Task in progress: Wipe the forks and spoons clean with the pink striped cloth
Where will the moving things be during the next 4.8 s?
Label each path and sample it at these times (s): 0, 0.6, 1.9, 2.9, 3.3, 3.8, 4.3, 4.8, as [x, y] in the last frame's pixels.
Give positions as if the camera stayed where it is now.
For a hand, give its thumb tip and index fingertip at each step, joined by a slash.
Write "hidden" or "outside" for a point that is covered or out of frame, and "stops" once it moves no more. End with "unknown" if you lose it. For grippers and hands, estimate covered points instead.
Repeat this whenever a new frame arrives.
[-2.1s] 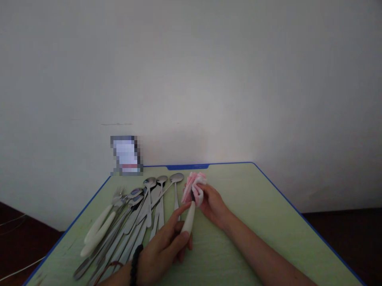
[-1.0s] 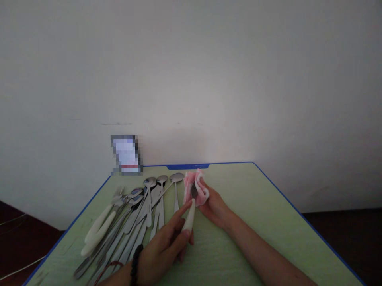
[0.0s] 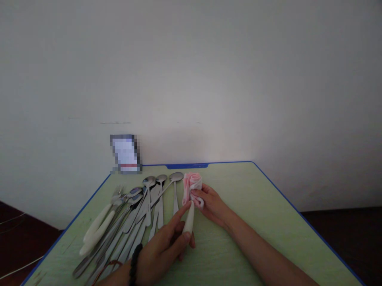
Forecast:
white-handled fork: [190, 214] [192, 214] [194, 213] [190, 204] [189, 202] [194, 196] [201, 196] [197, 201]
left hand: [190, 230]/[190, 201] [191, 232]/[190, 201] [190, 231]/[191, 203] [185, 219]/[185, 207] [184, 217]/[183, 208] [187, 216]/[184, 221] [185, 204]/[181, 207] [190, 174]/[179, 189]
right hand: [191, 191]/[192, 188] [196, 181]/[192, 186] [198, 179]/[192, 183] [194, 183]/[191, 186] [196, 183]/[192, 188] [196, 183]/[192, 189] [198, 184]/[195, 192] [193, 190]/[192, 199]

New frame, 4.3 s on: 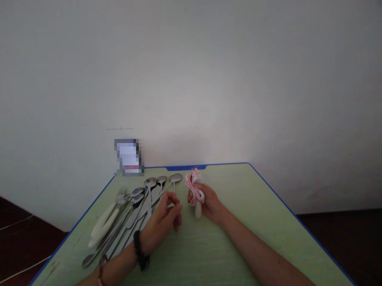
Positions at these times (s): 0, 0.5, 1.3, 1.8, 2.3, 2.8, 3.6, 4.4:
white-handled fork: [196, 194] [192, 198] [183, 186] [185, 184] [179, 168] [188, 166] [192, 174] [185, 169]
pink striped cloth: [195, 187] [191, 193] [187, 189] [192, 188] [185, 167] [190, 162] stops
left hand: [181, 200]/[178, 204] [186, 174]/[176, 187] [178, 169]/[171, 184] [181, 171]/[173, 188] [168, 154]/[156, 174] [173, 153]/[170, 175] [180, 166]/[177, 181] [175, 162]/[172, 179]
right hand: [194, 183]/[191, 190] [189, 189]/[188, 197] [186, 189]/[184, 196] [188, 188]/[184, 193] [191, 175]/[188, 162] [198, 156]/[187, 160] [201, 162]/[194, 160] [194, 169]/[193, 161]

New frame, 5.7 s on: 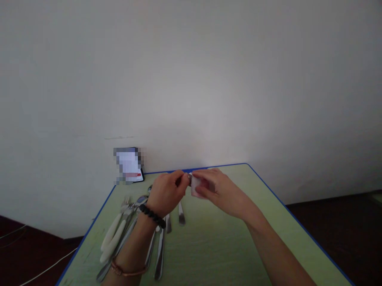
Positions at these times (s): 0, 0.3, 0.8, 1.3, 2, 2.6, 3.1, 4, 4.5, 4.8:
white-handled fork: [195, 181] [198, 182] [197, 188] [196, 188] [199, 191] [197, 182] [197, 185] stops
pink striped cloth: [200, 186] [200, 183] [197, 188] [203, 193] [205, 196] [197, 182] [200, 184] stops
left hand: [188, 174]/[185, 188] [188, 173]/[185, 190] [189, 175]/[182, 192] [189, 174]/[183, 192] [191, 176]/[186, 198] [189, 174]/[189, 196] [192, 173]/[189, 193] [189, 173]/[182, 194] [190, 173]/[186, 192] [193, 175]/[188, 193]
right hand: [196, 186]/[191, 176] [195, 189]/[197, 184] [193, 195]/[195, 187] [200, 186]/[195, 184] [201, 191]/[201, 192] [199, 179]/[194, 176] [194, 193]/[193, 176] [197, 191]/[199, 186] [194, 193]/[197, 187] [194, 195]/[196, 186]

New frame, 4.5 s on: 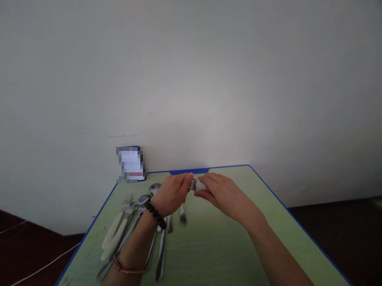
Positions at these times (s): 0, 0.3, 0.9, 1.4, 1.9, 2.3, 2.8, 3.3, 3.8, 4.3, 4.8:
white-handled fork: [201, 186] [201, 187] [198, 186] [199, 185] [203, 190] [197, 184] [198, 201] [195, 197] [206, 188] [198, 200] [196, 201]
pink striped cloth: [201, 186] [201, 186] [201, 186] [207, 187] [211, 201] [216, 197] [213, 208] [210, 207] [216, 203] [210, 214] [208, 214]
left hand: [193, 174]/[188, 192] [196, 175]/[190, 193] [190, 173]/[182, 191] [189, 176]/[181, 193] [197, 183]/[191, 195] [185, 174]/[180, 187] [192, 197]/[188, 211] [189, 191]/[187, 198] [179, 179]/[175, 187] [188, 186]/[180, 197] [185, 189]/[178, 205]
right hand: [197, 193]/[199, 187] [197, 195]/[199, 187] [196, 192]/[198, 187] [200, 193]/[203, 188] [198, 190]/[204, 200] [203, 194]/[212, 200] [201, 212]/[213, 209] [196, 205]/[207, 204] [204, 187]/[207, 198] [203, 194]/[204, 211] [198, 199]/[199, 213]

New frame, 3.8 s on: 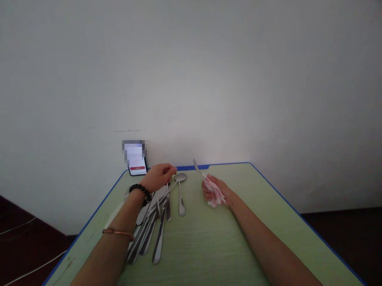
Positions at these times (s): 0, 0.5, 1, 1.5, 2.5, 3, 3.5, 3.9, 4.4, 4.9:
white-handled fork: [204, 177] [196, 188] [194, 188] [191, 192] [192, 183] [197, 185] [191, 183] [192, 185] [191, 182] [191, 188]
pink striped cloth: [214, 191] [208, 200] [205, 201] [211, 203] [206, 182] [203, 186] [200, 187] [196, 178] [194, 180] [193, 185]
left hand: [178, 167]/[175, 176] [186, 174]/[178, 184] [183, 178]/[176, 192] [184, 185]/[180, 200] [183, 188]/[183, 188] [192, 195]/[192, 197] [190, 190]/[187, 194] [188, 189]/[187, 193] [187, 190]/[188, 200] [191, 197]/[191, 206]
right hand: [202, 176]/[206, 188] [201, 182]/[202, 198] [196, 186]/[197, 201] [202, 184]/[200, 200] [208, 166]/[200, 172] [205, 171]/[195, 174] [201, 181]/[196, 179] [208, 168]/[196, 172] [199, 180]/[196, 180] [193, 190]/[189, 185]

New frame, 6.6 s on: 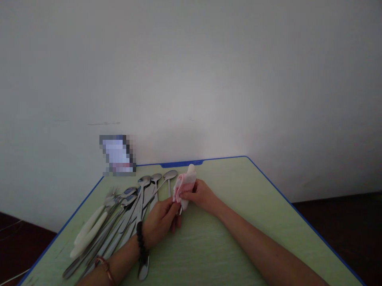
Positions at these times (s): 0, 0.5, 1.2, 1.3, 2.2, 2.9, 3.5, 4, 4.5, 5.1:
white-handled fork: [183, 191] [181, 187] [187, 189] [188, 189] [188, 191] [178, 187] [170, 198] [165, 190] [169, 191] [177, 196]
pink striped cloth: [184, 188] [187, 179] [194, 175] [195, 175] [194, 176] [193, 176] [188, 182] [194, 175] [191, 176] [187, 180]
left hand: [181, 201]/[181, 213] [180, 200]/[176, 218] [183, 201]/[177, 220] [183, 202]/[177, 220] [183, 204]/[177, 223] [178, 195]/[175, 191] [178, 198]/[178, 187] [171, 190]/[175, 186] [168, 188]/[176, 193] [175, 195]/[183, 204]
right hand: [180, 195]/[179, 191] [185, 182]/[183, 183] [192, 173]/[192, 173] [195, 170]/[196, 170] [193, 170]/[192, 173] [192, 171]/[189, 173] [188, 180]/[183, 181] [192, 172]/[191, 173] [193, 177]/[194, 174] [193, 182]/[191, 182]

